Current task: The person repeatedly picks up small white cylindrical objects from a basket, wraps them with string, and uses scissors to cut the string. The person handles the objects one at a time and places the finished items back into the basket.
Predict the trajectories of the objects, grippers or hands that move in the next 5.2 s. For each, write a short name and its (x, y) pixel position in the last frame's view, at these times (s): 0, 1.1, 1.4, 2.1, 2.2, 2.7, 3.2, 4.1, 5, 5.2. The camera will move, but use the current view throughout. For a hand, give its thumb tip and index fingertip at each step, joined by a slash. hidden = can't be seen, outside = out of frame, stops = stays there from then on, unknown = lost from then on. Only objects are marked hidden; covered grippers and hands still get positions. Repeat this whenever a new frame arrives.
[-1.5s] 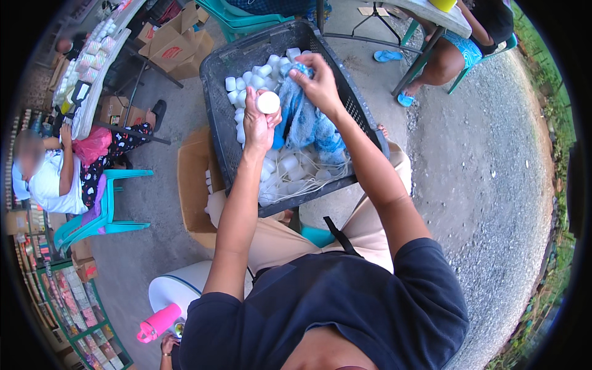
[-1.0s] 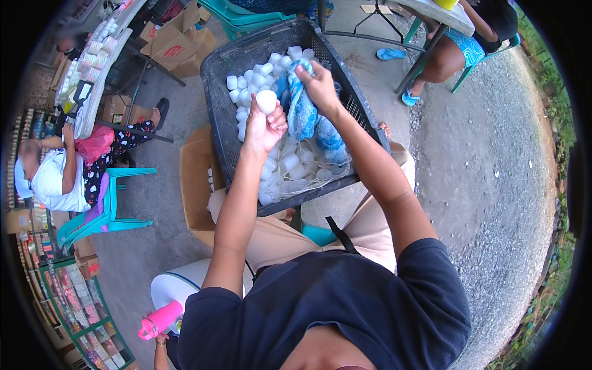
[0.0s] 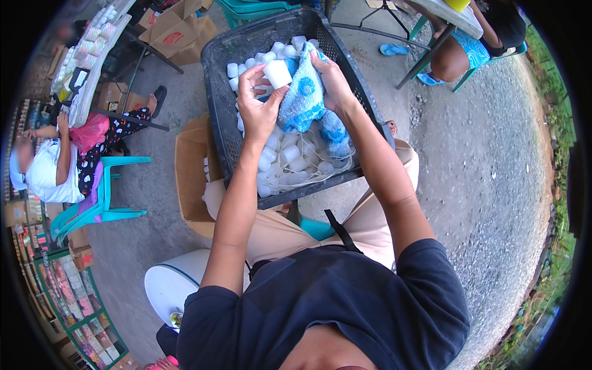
small white cylindrical candle: (278, 74) (276, 72) (274, 76) (281, 81) (280, 81) (279, 81) (271, 76) (243, 78) (238, 124) (240, 134)
blue patterned cloth: (305, 97) (300, 105) (303, 107) (303, 111) (302, 111) (302, 110) (299, 104) (304, 100) stops
bundle of white string: (310, 165) (310, 165) (310, 165) (310, 165) (310, 165) (310, 165) (310, 165) (302, 161) (292, 156) (288, 169)
left hand: (289, 86)/(265, 66) (282, 85)/(268, 58) (280, 84)/(271, 62) (284, 87)/(279, 74) (286, 86)/(279, 73) (284, 87)/(279, 76) (261, 76)/(268, 78) (261, 76)/(245, 63) (253, 119)/(253, 114) (259, 133)/(254, 130)
right hand: (308, 53)/(300, 55) (292, 69)/(289, 59) (288, 81)/(281, 64) (293, 79)/(284, 68) (291, 77)/(282, 66) (291, 79)/(282, 67) (276, 82)/(271, 60) (308, 132)/(312, 123) (335, 52)/(336, 50) (318, 82)/(320, 84)

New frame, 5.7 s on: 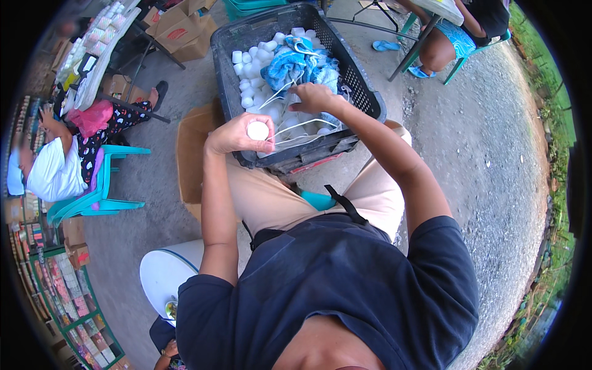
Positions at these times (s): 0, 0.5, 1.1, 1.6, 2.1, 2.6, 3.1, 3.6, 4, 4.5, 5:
small white cylindrical candle: (258, 130) (267, 91) (209, 87) outside outside outside (313, 129) (249, 91) (276, 104) (261, 121) (251, 120)
bundle of white string: (292, 122) (302, 108) (268, 104) (236, 10) (247, 1) (252, 43) (265, 117) (272, 119) (293, 113) stops
left hand: (273, 150)/(269, 141) (288, 97)/(290, 89) (205, 75)/(215, 78) unknown
right hand: (294, 108)/(293, 98) (288, 24)/(287, 36) (330, 77)/(323, 71) outside outside (339, 22)/(329, 23) (270, 72)/(262, 69) (279, 101)/(271, 101) (297, 69)/(289, 72) (310, 56)/(306, 60) (334, 85)/(337, 78)

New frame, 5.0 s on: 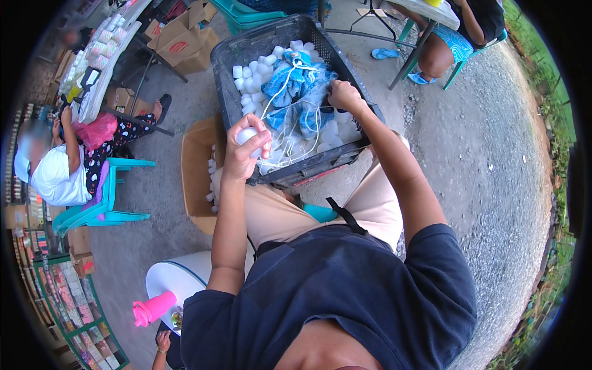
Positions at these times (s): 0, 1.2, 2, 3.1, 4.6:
small white cylindrical candle: (248, 141) (254, 109) (262, 129) (247, 109) (274, 115)
blue-handled scissors: (327, 106) (327, 106) (325, 115) (304, 109) hidden
left hand: (267, 133)/(260, 132) (276, 98)/(275, 91) (278, 111)/(285, 114) (266, 91)/(269, 91) (292, 131)/(267, 98)
right hand: (331, 97)/(334, 90) (283, 67)/(289, 74) (325, 112)/(329, 101) (295, 120)/(297, 109) (308, 107)/(306, 99)

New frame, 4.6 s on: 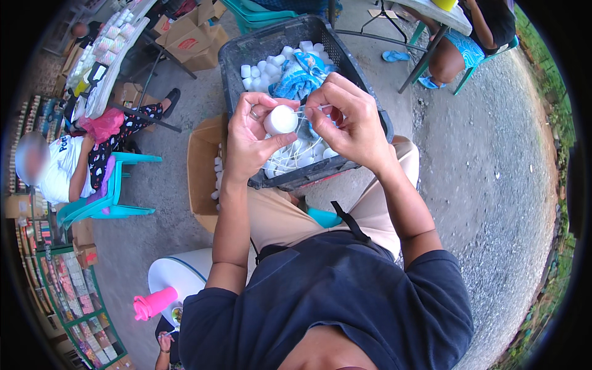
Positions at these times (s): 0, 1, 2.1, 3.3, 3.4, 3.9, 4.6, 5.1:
small white cylindrical candle: (281, 121) (272, 115) (283, 121) (299, 141) (299, 140) (294, 136) (303, 151) (304, 155)
bundle of white string: (293, 152) (290, 148) (294, 149) (305, 152) (305, 152) (307, 153) (271, 137) (265, 142)
left hand: (298, 138)/(274, 103) (276, 124)/(256, 96) (289, 126)/(277, 98) (299, 119)/(298, 118) (300, 120)/(298, 118) (306, 123)/(298, 119) (299, 122)/(303, 118) (291, 128)/(298, 126)
right hand: (316, 115)/(314, 107) (300, 122)/(306, 116) (310, 126)/(307, 119) (314, 118)/(318, 114) (315, 114)/(321, 111) (314, 124)/(315, 117) (312, 136)/(314, 129) (310, 137)/(314, 132)

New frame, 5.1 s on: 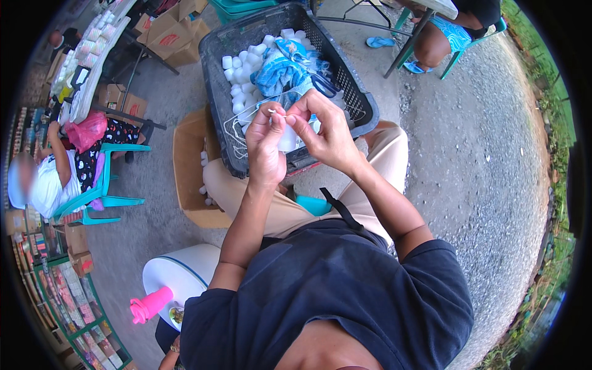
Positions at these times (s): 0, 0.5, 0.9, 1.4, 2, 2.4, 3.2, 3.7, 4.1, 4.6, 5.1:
small white cylindrical candle: (287, 139) (229, 110) (241, 108) (270, 111) (268, 120) (264, 127) (189, 95) (181, 119) hidden hidden hidden
blue patterned cloth: (290, 70) (290, 70) (290, 70) (290, 70) (290, 70) (290, 70) (290, 70) (290, 70) (290, 70) (290, 30) (257, 34)
bundle of white string: (248, 129) (273, 138) (275, 133) (282, 138) (279, 139) (279, 141) (255, 130) (265, 136) stops
blue-handled scissors: hidden (329, 87) (318, 79) (321, 67) (361, 64) (337, 79) (265, 156) (299, 98) (327, 100) stops
left hand: (272, 112)/(279, 110) (221, 111)/(232, 93) (251, 113)/(247, 94) (267, 111)/(277, 103) (257, 121)/(275, 111) (249, 129)/(272, 117) (183, 105)/(185, 80) (179, 120)/(182, 110) (177, 150)/(174, 149) (244, 79)/(248, 72) (253, 57)/(259, 52)
right hand: (292, 121)/(296, 116) (279, 114)/(285, 116) (318, 77)/(316, 73) (301, 101)/(303, 51) (316, 102)/(315, 48) (312, 123)/(303, 66) (270, 161)/(249, 163) (283, 91)/(291, 90) (307, 65)/(307, 61) (300, 51)/(291, 41) (284, 36)/(281, 27)

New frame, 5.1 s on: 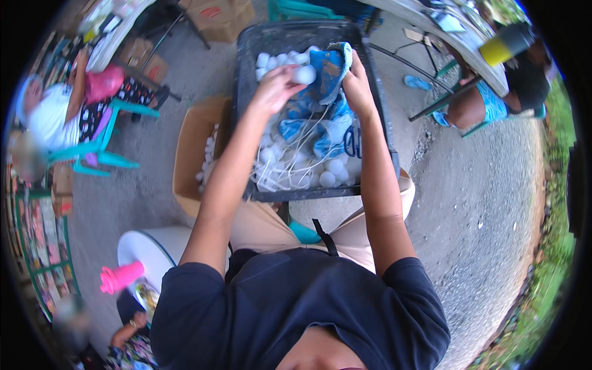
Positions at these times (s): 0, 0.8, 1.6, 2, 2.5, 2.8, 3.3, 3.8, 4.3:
small white cylindrical candle: (304, 75) hidden (336, 95) (265, 59) (258, 107) (278, 118) (277, 130) (281, 140) (276, 140)
blue patterned cloth: (324, 92) (276, 126) (335, 128) (335, 112) (333, 104) stops
bundle of white string: (285, 167) (285, 167) (285, 167) (285, 167) (281, 165) (289, 180) (289, 183) stops
left hand: (291, 69)/(298, 65) (331, 87)/(331, 82) (347, 110)/(341, 78) (282, 61)/(276, 45) (266, 106)/(263, 96) (274, 128)/(285, 100) (277, 139)/(280, 108) (278, 148)/(287, 119) (283, 150)/(287, 122)
right hand: (333, 62)/(333, 50) (337, 93)/(349, 67) (342, 85)/(328, 81) (355, 63)/(375, 30) (328, 101)/(326, 97) (331, 119)/(328, 116) (309, 136)/(312, 133) (305, 140)/(308, 135) (306, 143)/(308, 141)

